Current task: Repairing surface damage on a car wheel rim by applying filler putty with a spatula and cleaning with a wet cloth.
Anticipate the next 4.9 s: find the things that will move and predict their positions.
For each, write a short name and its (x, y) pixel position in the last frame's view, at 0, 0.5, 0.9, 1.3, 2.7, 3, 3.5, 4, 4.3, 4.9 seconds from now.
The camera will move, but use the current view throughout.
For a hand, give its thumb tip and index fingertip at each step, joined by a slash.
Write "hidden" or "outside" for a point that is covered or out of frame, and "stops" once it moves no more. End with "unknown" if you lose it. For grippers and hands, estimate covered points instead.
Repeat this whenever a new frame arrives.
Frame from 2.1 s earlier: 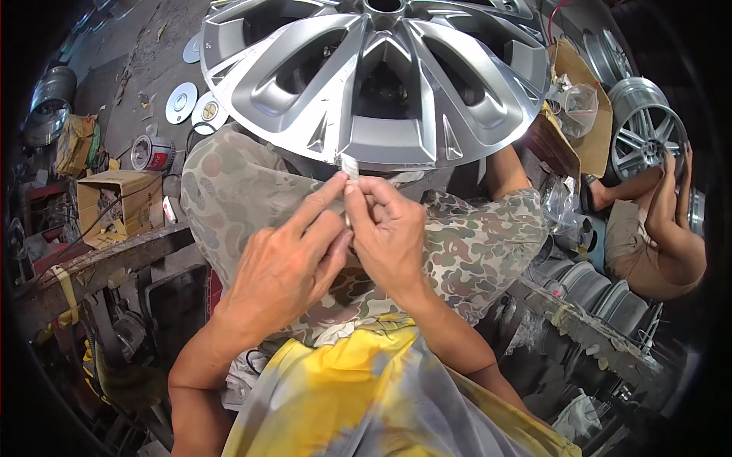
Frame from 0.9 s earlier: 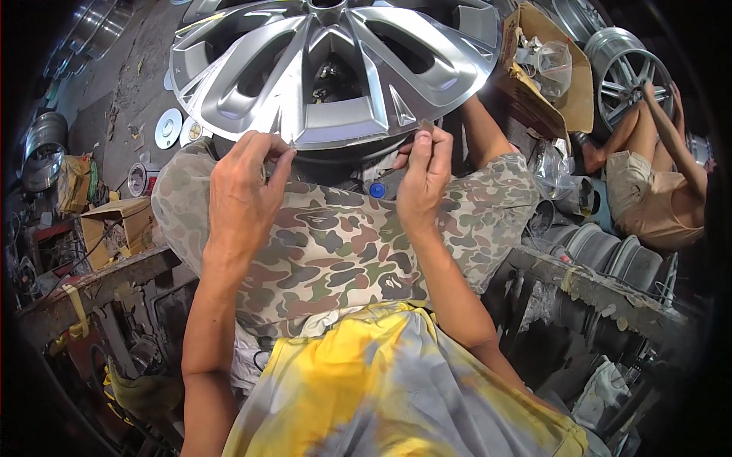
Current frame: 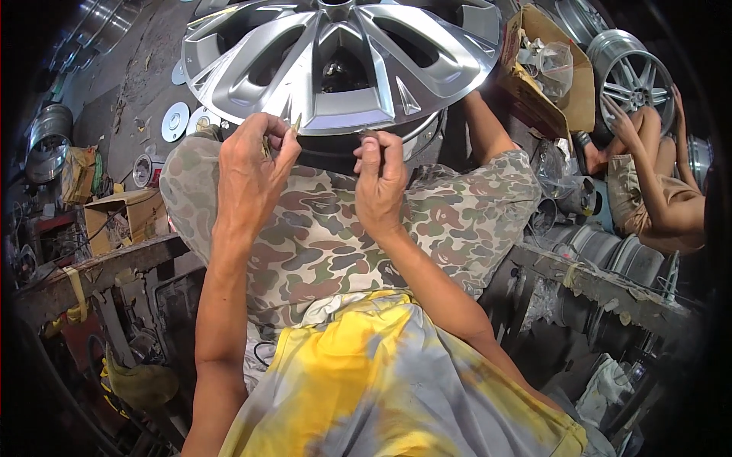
small flat spatula blade: (368, 135) (336, 141) (366, 135) (329, 138) (339, 141) (392, 127) (397, 128) (449, 122) (466, 95) (476, 85)
crumpled wad of masking tape: (269, 146) (300, 203) hidden hidden (297, 194) (297, 193) (298, 192) hidden hidden hidden
left hand: (291, 135)/(281, 135) (327, 184)/(324, 172) (350, 201)/(346, 191) (326, 193)/(319, 189) (328, 170)/(320, 172) (327, 169)/(319, 171) (330, 168)/(317, 175) (334, 170)/(332, 154) (335, 159)/(345, 112) (348, 180)/(358, 134)
right hand: (373, 140)/(368, 141) (342, 149)/(341, 146) (365, 143)/(359, 141) (329, 145)/(329, 142) (351, 147)/(347, 147) (392, 138)/(386, 138) (384, 139)/(379, 139) (446, 126)/(432, 128) (466, 101)/(453, 105) (454, 113)/(440, 115)

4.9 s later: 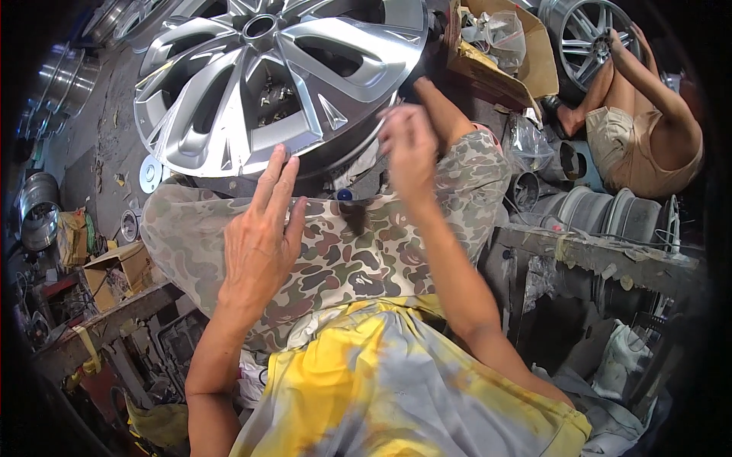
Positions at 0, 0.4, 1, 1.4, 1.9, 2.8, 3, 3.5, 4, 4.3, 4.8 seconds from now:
small flat spatula blade: (412, 77) (418, 68) (422, 114) (423, 144) hidden hidden hidden hidden hidden hidden hidden
crumpled wad of masking tape: hidden hidden hidden hidden (319, 195) (262, 95) hidden hidden hidden hidden hidden
clear plastic bottle with blue cap: (344, 195) (344, 195) (344, 195) (344, 195) (344, 195) (344, 195) (344, 195) (344, 195) (339, 201) (341, 196) (350, 182)
left hand: (297, 205)/(295, 159) (316, 214)/(318, 182) (378, 243)/(385, 224) (299, 231)/(312, 214) (293, 189)/(312, 170) (269, 96)/(268, 87) (273, 91)/(276, 81) (324, 213)/(331, 196) (330, 208)/(346, 188) (344, 209)/(354, 185) (360, 205)/(356, 172)
right hand: (391, 113)/(379, 118) (417, 71)/(408, 82) (410, 132)/(412, 140) (427, 148)/(416, 149) (312, 236)/(326, 205) (386, 196)/(390, 192) (428, 157)/(431, 153) (392, 163)/(389, 161) (497, 163)/(498, 152) (492, 258)/(496, 250) (486, 263)/(487, 260)

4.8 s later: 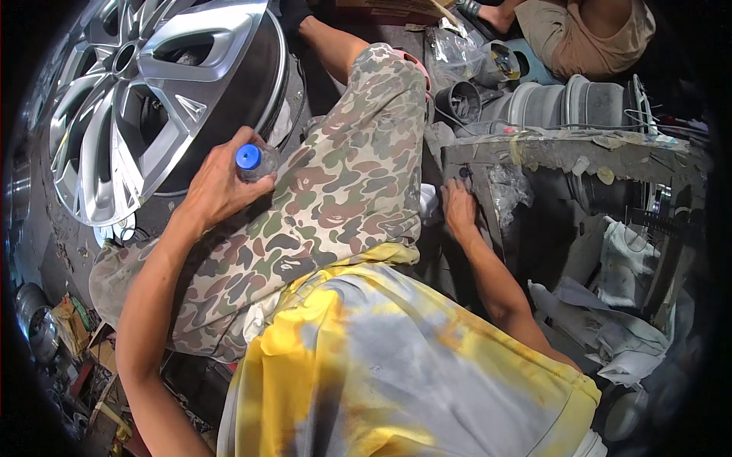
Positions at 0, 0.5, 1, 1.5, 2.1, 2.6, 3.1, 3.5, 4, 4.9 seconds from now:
clear plastic bottle with blue cap: (252, 161) (315, 224) (283, 211) (197, 175) (202, 153) (222, 190) (211, 201) (221, 188) (255, 186) (240, 200)
white cloth: (428, 202) (445, 172) (298, 159) (250, 132) (280, 147) (291, 164) (315, 163) (310, 159) (286, 165) (203, 137)
left hand: (272, 180)/(259, 148) (312, 237)/(307, 185) (285, 240)/(272, 167) (231, 240)/(210, 166) (225, 198)/(201, 142) (222, 225)/(193, 181) (201, 230)/(182, 204) (218, 222)/(196, 182) (256, 207)/(238, 172) (240, 226)/(229, 188)
right hand: (449, 191)/(449, 187) (454, 164)/(452, 165) (337, 121)/(323, 99) (239, 92)/(237, 74) (349, 166)/(313, 145) (282, 204)/(275, 158) (268, 205)/(255, 196) (280, 185)/(258, 185) (274, 147)/(273, 133) (242, 144)/(215, 130)

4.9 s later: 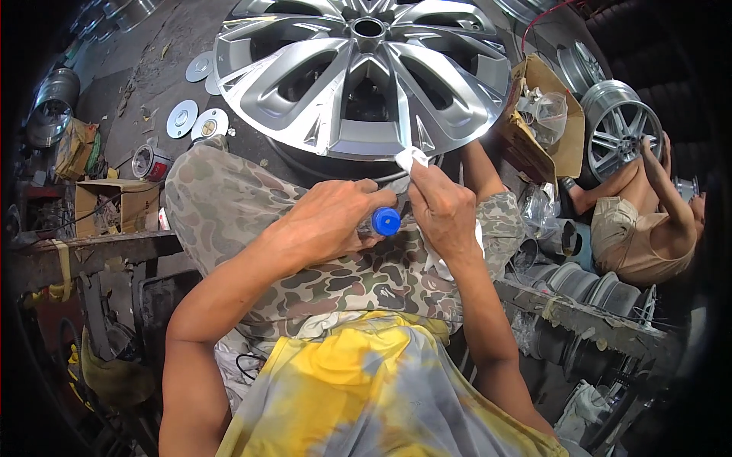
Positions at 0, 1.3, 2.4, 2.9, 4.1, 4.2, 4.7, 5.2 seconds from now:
clear plastic bottle with blue cap: (382, 222) (358, 202) (353, 200) (350, 200) (348, 200) (354, 202) stops
white cloth: (413, 162) (405, 156) (400, 161) (412, 162) (429, 200) (413, 162) (415, 160) (394, 156)
left hand: (368, 240)/(384, 207) (364, 227)/(370, 189) (359, 228)/(365, 188) (357, 228)/(363, 188) (354, 229)/(361, 189) (358, 231)/(365, 192) stops
right hand: (415, 186)/(411, 161) (411, 183)/(402, 155) (412, 187)/(398, 161) (418, 186)/(402, 161) (427, 180)/(425, 160) (423, 182)/(414, 161) (413, 183)/(408, 159) (402, 184)/(393, 156)

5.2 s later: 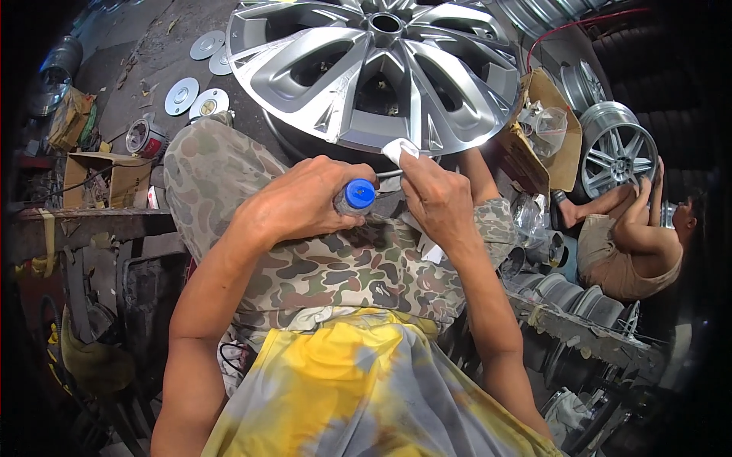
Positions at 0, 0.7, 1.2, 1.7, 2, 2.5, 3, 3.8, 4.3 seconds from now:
clear plastic bottle with blue cap: (356, 197) (354, 196) (355, 195) (359, 196) (358, 197) (353, 195) (357, 199) (354, 206) (362, 217)
white cloth: (400, 152) (408, 156) (419, 160) (405, 158) (404, 159) (413, 157) (395, 153) (437, 177) (417, 167)
right hand: (405, 181)/(400, 151) (419, 182)/(408, 154) (425, 181)/(409, 158) (421, 182)/(399, 156) (420, 182)/(399, 158) (419, 185)/(404, 155) (406, 184)/(400, 157) (434, 185)/(436, 172) (424, 194)/(419, 171)

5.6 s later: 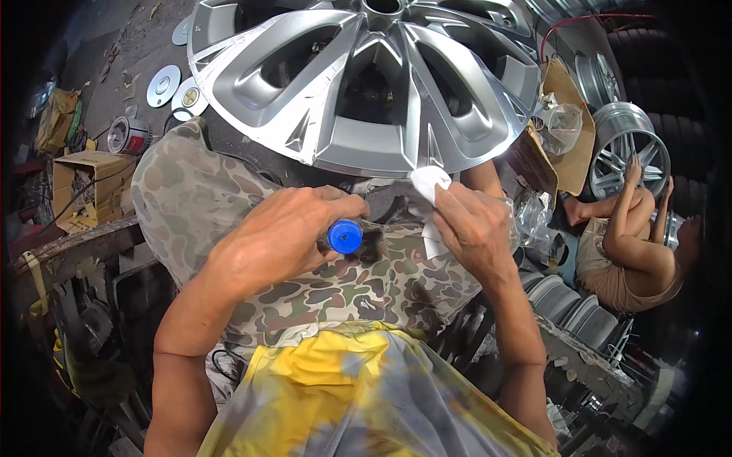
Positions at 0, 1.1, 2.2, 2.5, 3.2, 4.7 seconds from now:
white cloth: (431, 185) (445, 205) (393, 184) (393, 184) (416, 189) (459, 217)
left hand: (345, 260)/(361, 212) (338, 246)/(362, 204) (332, 248)/(357, 210) (334, 248)/(354, 210) (330, 247)/(354, 211) (360, 265)/(377, 223)
right hand: (430, 214)/(424, 185) (463, 212)/(463, 200) (416, 222)/(411, 201) (418, 222)/(415, 204) (430, 224)/(429, 207) (494, 227)/(498, 219)

